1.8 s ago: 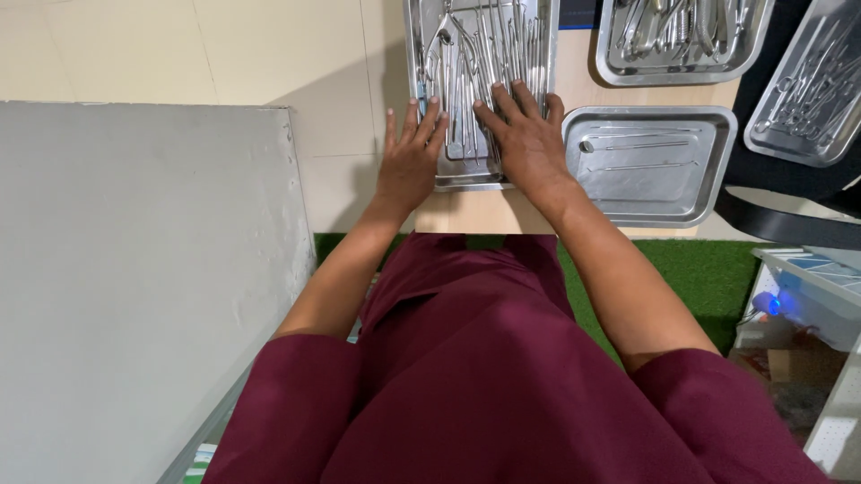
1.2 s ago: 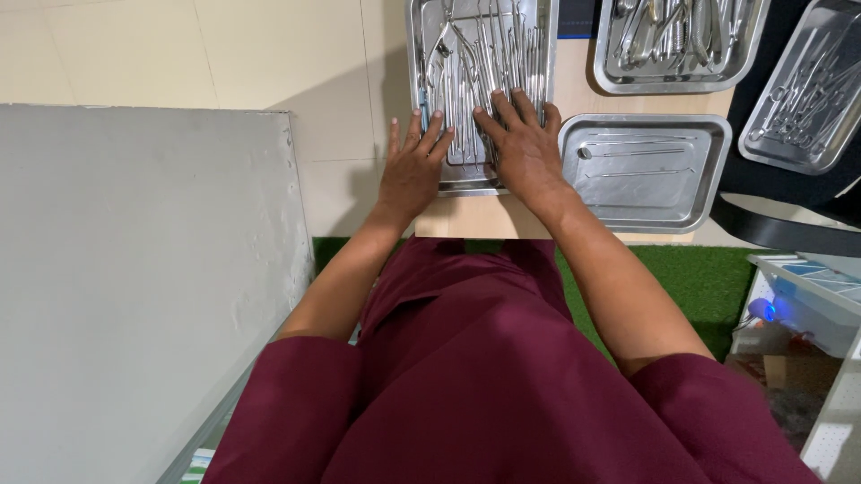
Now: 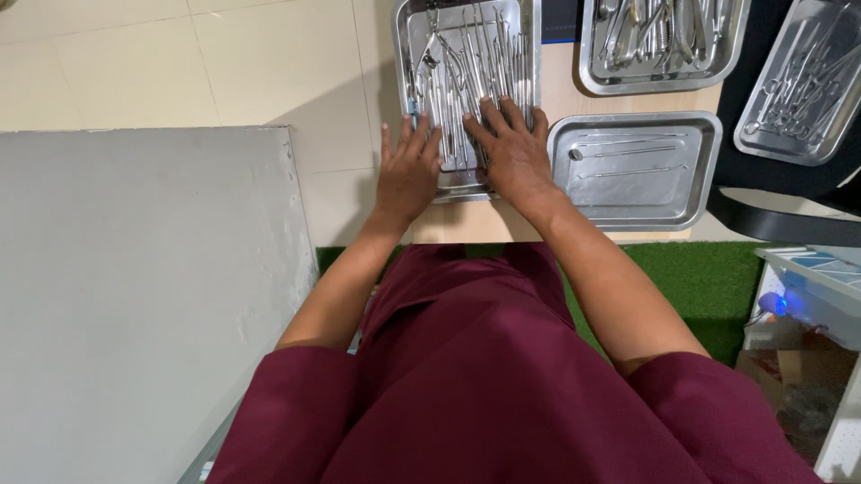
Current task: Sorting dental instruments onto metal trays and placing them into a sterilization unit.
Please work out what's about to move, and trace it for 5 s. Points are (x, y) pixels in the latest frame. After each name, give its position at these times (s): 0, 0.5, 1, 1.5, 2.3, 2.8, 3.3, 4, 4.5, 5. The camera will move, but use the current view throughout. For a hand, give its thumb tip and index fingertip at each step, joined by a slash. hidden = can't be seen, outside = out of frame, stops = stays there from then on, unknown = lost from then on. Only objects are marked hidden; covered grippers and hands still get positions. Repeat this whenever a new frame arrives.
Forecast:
thin steel dental probe: hidden hidden hidden hidden (411, 139) (447, 125) (548, 138) (654, 187) (633, 195) (641, 191)
left hand: (440, 161)/(438, 129) (416, 150)/(388, 113) (412, 152)/(399, 125) (412, 155)/(397, 120) (413, 165)/(397, 123) (417, 152)/(395, 113) (536, 151)/(546, 141) (576, 174)/(573, 168) (558, 204)/(553, 200) (554, 205)/(543, 191)
right hand: (480, 177)/(467, 118) (452, 162)/(421, 126) (413, 133)/(417, 108) (401, 123)/(413, 128) (406, 122)/(412, 127) (443, 109)/(442, 108) (555, 144)/(539, 144) (667, 193)/(660, 185) (652, 205)/(644, 197) (708, 180)/(717, 173)

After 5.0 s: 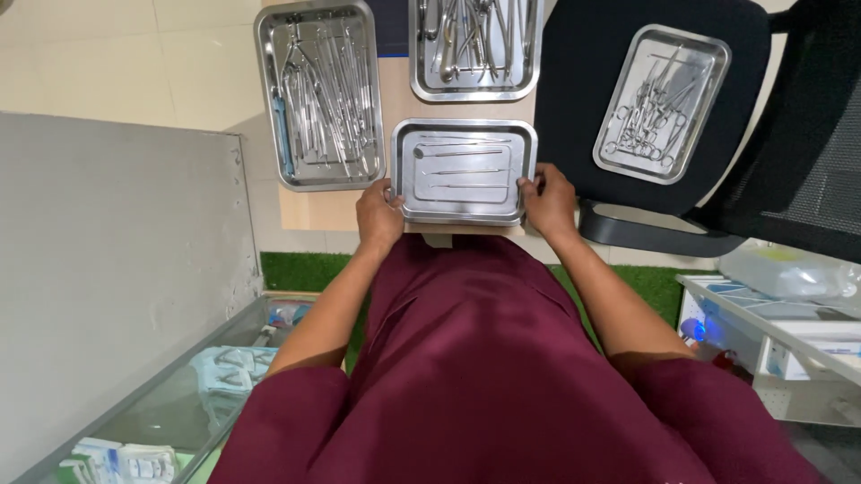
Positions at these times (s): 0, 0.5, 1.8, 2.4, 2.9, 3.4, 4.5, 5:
shallow steel tray with a few dental instruments: (463, 171) (504, 181) outside outside outside outside outside outside
thin steel dental probe: (470, 187) (509, 203) outside outside outside outside hidden hidden
left hand: (400, 197)/(391, 184) (423, 197)/(421, 198) outside outside outside outside outside outside
right hand: (522, 179)/(531, 174) (577, 198)/(582, 188) outside outside outside outside outside outside

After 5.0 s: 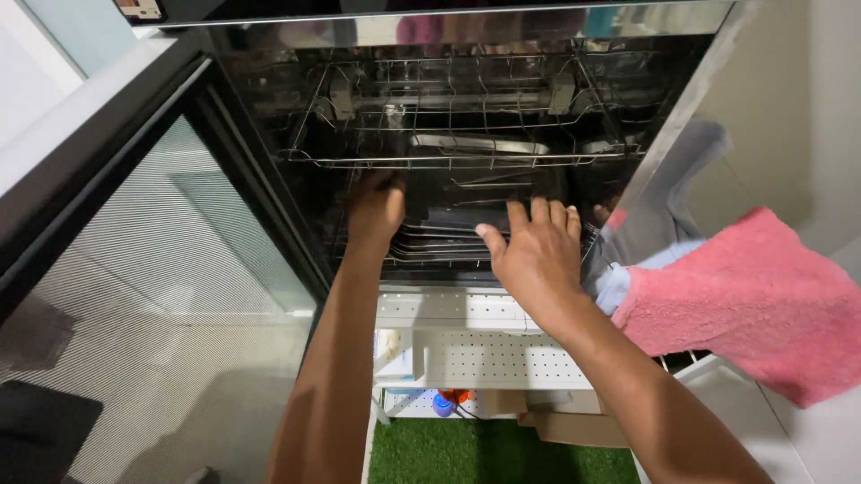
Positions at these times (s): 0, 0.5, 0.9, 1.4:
left hand: (400, 184)/(396, 175) (408, 194)/(392, 188) (414, 189)/(395, 170) (434, 193)/(408, 208)
right hand: (481, 228)/(511, 203) (500, 241)/(513, 224) (487, 218)/(502, 195) (488, 207)/(504, 194)

